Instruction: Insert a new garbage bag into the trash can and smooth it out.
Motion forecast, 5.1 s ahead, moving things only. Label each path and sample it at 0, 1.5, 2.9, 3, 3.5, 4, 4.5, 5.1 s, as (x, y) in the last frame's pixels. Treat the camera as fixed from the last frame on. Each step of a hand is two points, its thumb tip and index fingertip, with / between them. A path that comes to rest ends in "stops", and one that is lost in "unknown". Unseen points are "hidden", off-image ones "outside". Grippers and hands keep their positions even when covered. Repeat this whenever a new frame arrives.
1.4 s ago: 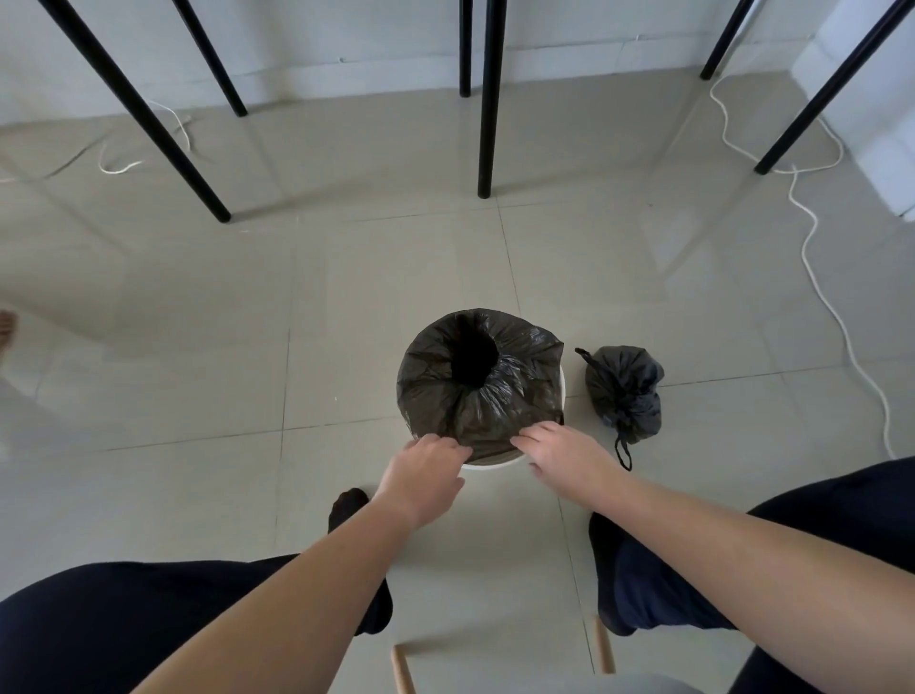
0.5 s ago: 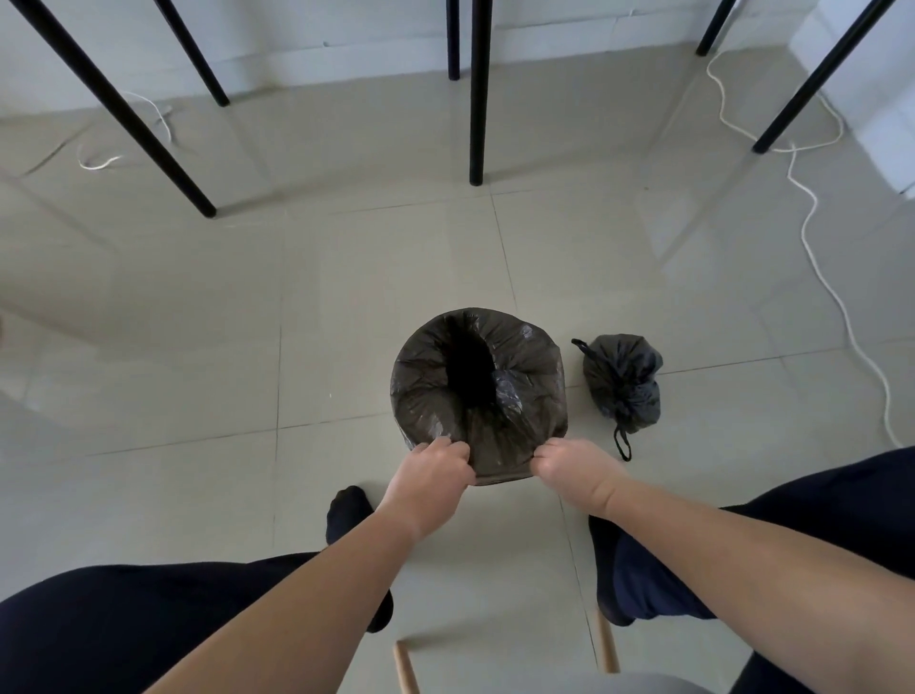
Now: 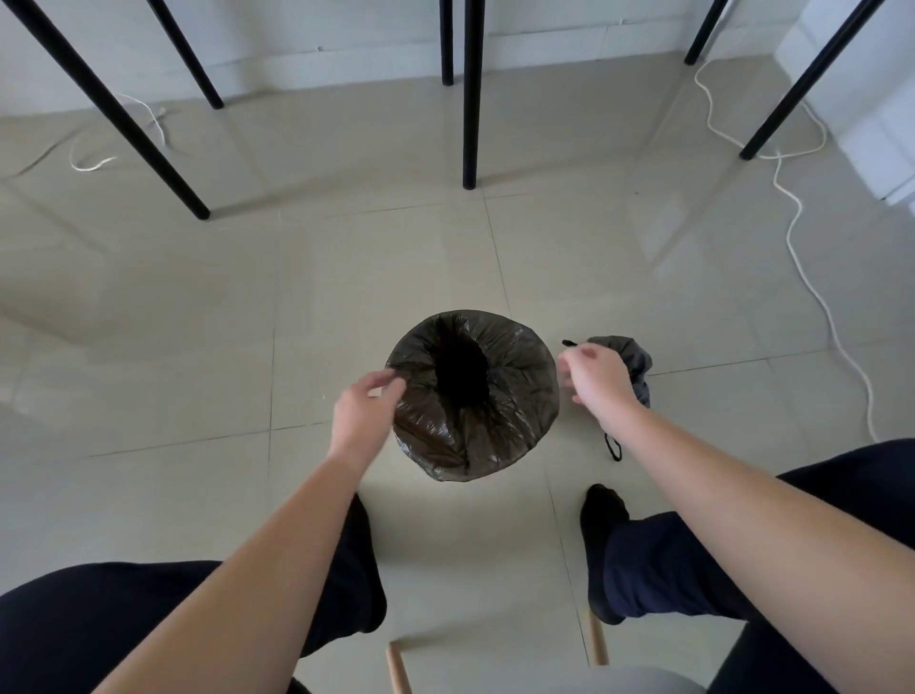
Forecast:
left hand: (400, 383)/(399, 374) (374, 343)/(375, 363) (382, 355)/(418, 380) (379, 355)/(402, 381) (388, 399)/(384, 385) (381, 405)/(380, 392) (382, 360)/(393, 378) (371, 356)/(379, 380)
right hand: (569, 357)/(559, 369) (574, 302)/(549, 336) (542, 329)/(510, 375) (549, 327)/(527, 364) (542, 379)/(545, 378) (565, 373)/(565, 376) (543, 321)/(526, 358) (546, 322)/(533, 353)

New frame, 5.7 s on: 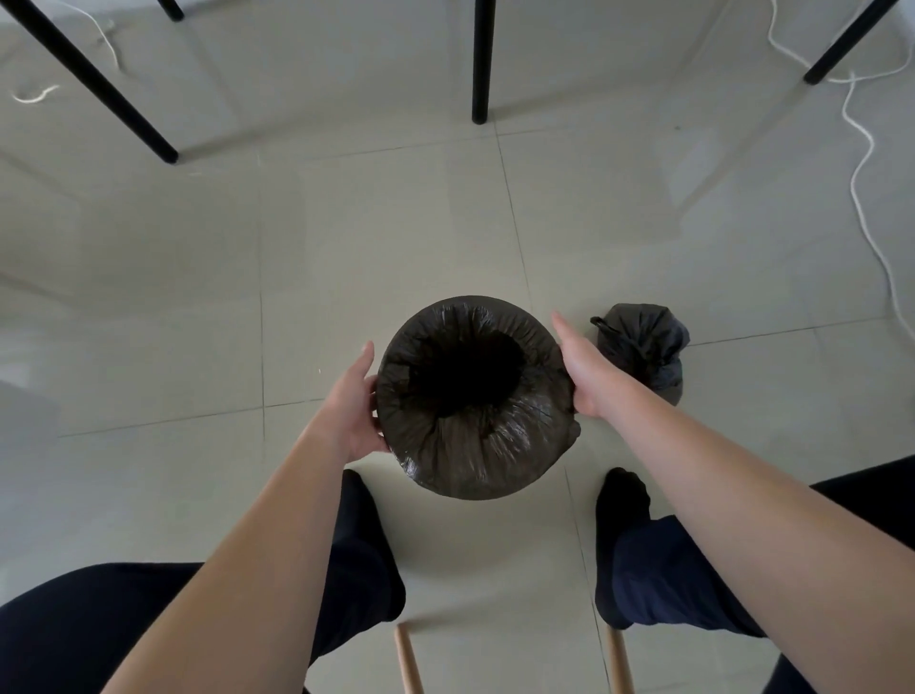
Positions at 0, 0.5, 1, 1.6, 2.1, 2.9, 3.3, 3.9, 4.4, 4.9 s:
left hand: (371, 344)/(415, 379) (409, 358)/(408, 340) (464, 464)/(446, 404) (467, 487)/(437, 386) (436, 453)/(431, 366) (449, 448)/(433, 378) (451, 434)/(442, 379) (467, 433)/(457, 382) (453, 428)/(444, 377) (463, 455)/(443, 385)
right hand: (554, 303)/(533, 350) (500, 374)/(489, 358) (522, 430)/(529, 411) (515, 446)/(513, 375) (513, 432)/(507, 365) (511, 424)/(503, 384) (507, 419)/(504, 375) (495, 421)/(492, 383) (509, 425)/(504, 393) (505, 442)/(503, 392)

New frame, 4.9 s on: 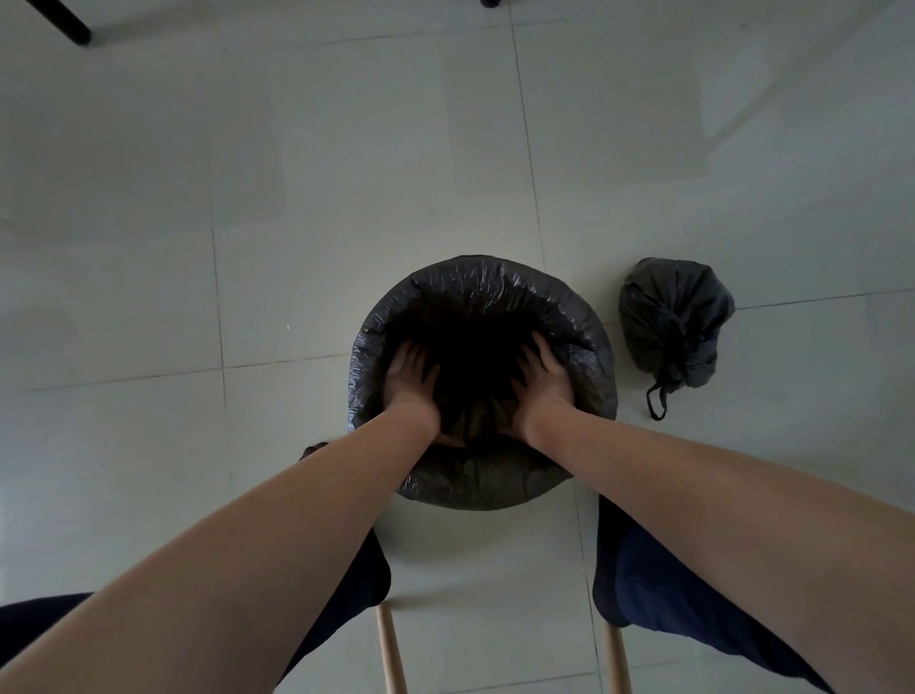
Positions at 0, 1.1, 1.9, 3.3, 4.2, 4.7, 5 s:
left hand: (455, 440)/(434, 354) (452, 414)/(446, 342) (481, 418)/(469, 367) (452, 399)/(448, 397) (462, 435)/(438, 362) (455, 451)/(432, 376) (456, 450)/(431, 373)
right hand: (506, 423)/(506, 363) (498, 411)/(505, 347) (486, 405)/(488, 364) (497, 409)/(491, 379) (489, 417)/(502, 365) (506, 447)/(511, 389) (507, 444)/(510, 388)

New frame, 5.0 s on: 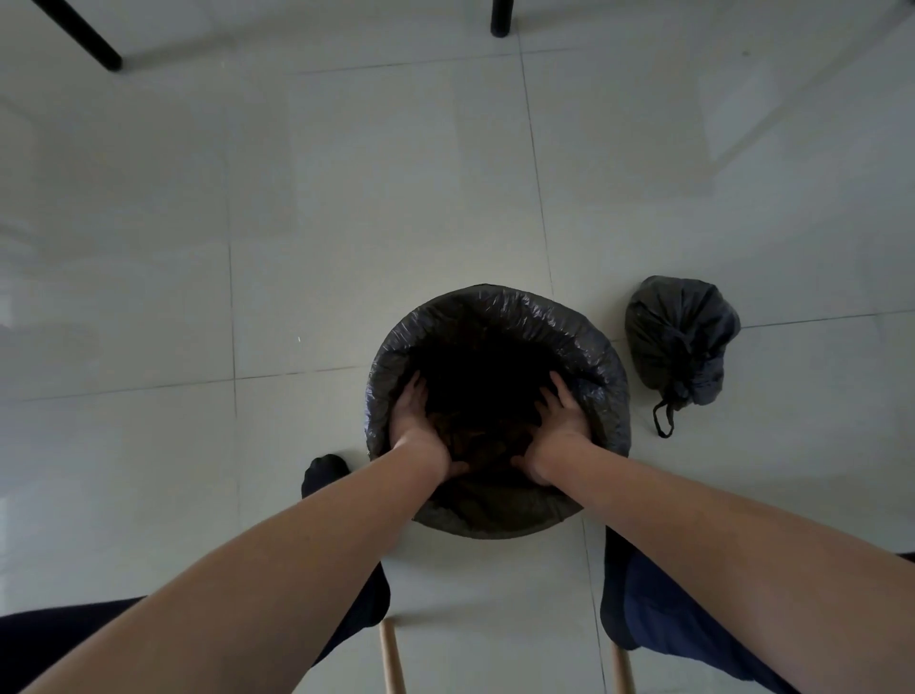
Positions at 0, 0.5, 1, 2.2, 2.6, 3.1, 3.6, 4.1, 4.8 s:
black garbage bag liner: (496, 411) (495, 407) (495, 430) (492, 428) (493, 441) (497, 462) (493, 452) (478, 363) (472, 345)
small round trash can: (496, 415) (496, 415) (496, 415) (496, 415) (496, 415) (496, 415) (488, 418) (475, 353) (471, 344)
left hand: (462, 464)/(439, 386) (467, 482)/(434, 416) (437, 383)/(443, 366) (354, 301)/(380, 336) (419, 292)/(421, 342) (338, 381)/(362, 406) (358, 424)/(398, 461) (318, 372)/(365, 384) (342, 396)/(391, 399)
right hand: (514, 459)/(517, 402) (500, 473)/(516, 426) (559, 380)/(550, 400) (628, 261)/(584, 321) (550, 270)/(528, 337) (659, 309)/(599, 363) (649, 347)/(583, 382) (654, 290)/(586, 314) (640, 339)/(572, 352)

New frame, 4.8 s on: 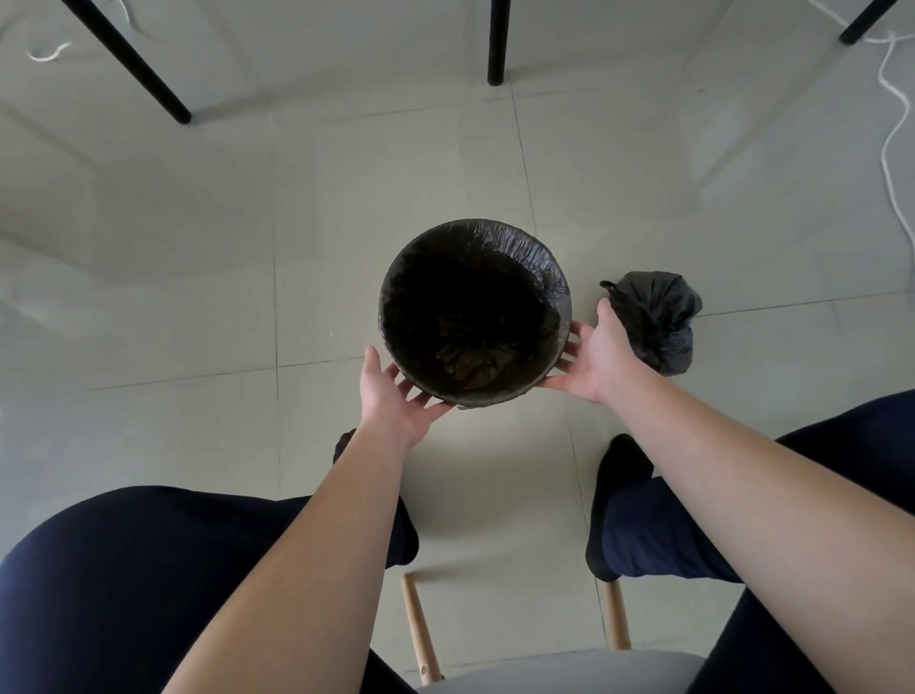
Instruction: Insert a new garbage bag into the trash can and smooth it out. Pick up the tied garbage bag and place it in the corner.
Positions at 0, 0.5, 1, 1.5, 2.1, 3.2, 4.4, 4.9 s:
black garbage bag liner: (475, 313) (467, 286) (475, 321) (476, 326) (482, 327) (475, 317) stops
small round trash can: (475, 318) (467, 291) (475, 325) (476, 331) (482, 331) (474, 321) stops
tied black garbage bag: (656, 318) (656, 318) (656, 318) (656, 318) (656, 318) (656, 318) (677, 313) (739, 307)
left hand: (376, 349)/(412, 357) (345, 298)/(365, 305) (380, 281)/(407, 305) (375, 268)/(412, 295) (386, 274)/(414, 301) (662, 333)/(670, 271) (658, 313)/(676, 294) (735, 281)/(733, 261)
right hand: (604, 303)/(555, 321) (596, 247)/(565, 266) (577, 249)/(542, 295) (573, 236)/(540, 272) (571, 235)/(549, 268) (701, 358)/(734, 317) (695, 322)/(696, 306) (790, 292)/(790, 264)

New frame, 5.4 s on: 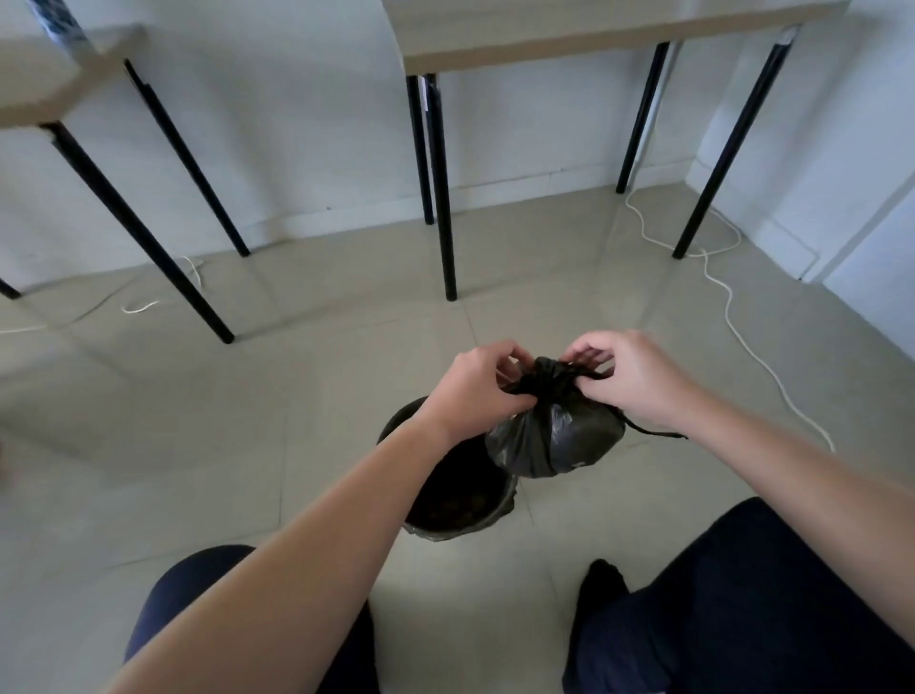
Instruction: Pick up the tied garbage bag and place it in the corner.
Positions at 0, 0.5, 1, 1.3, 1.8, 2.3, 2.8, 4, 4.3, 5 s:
tied black garbage bag: (555, 421) (457, 419) (409, 314) (325, 153) outside outside hidden hidden hidden hidden
left hand: (531, 401)/(528, 372) (435, 393)/(440, 372) (379, 287)/(384, 271) (267, 98)/(277, 84) outside unknown
right hand: (582, 385)/(565, 369) (477, 390)/(470, 376) (428, 282)/(415, 269) (350, 97)/(327, 75) outside unknown

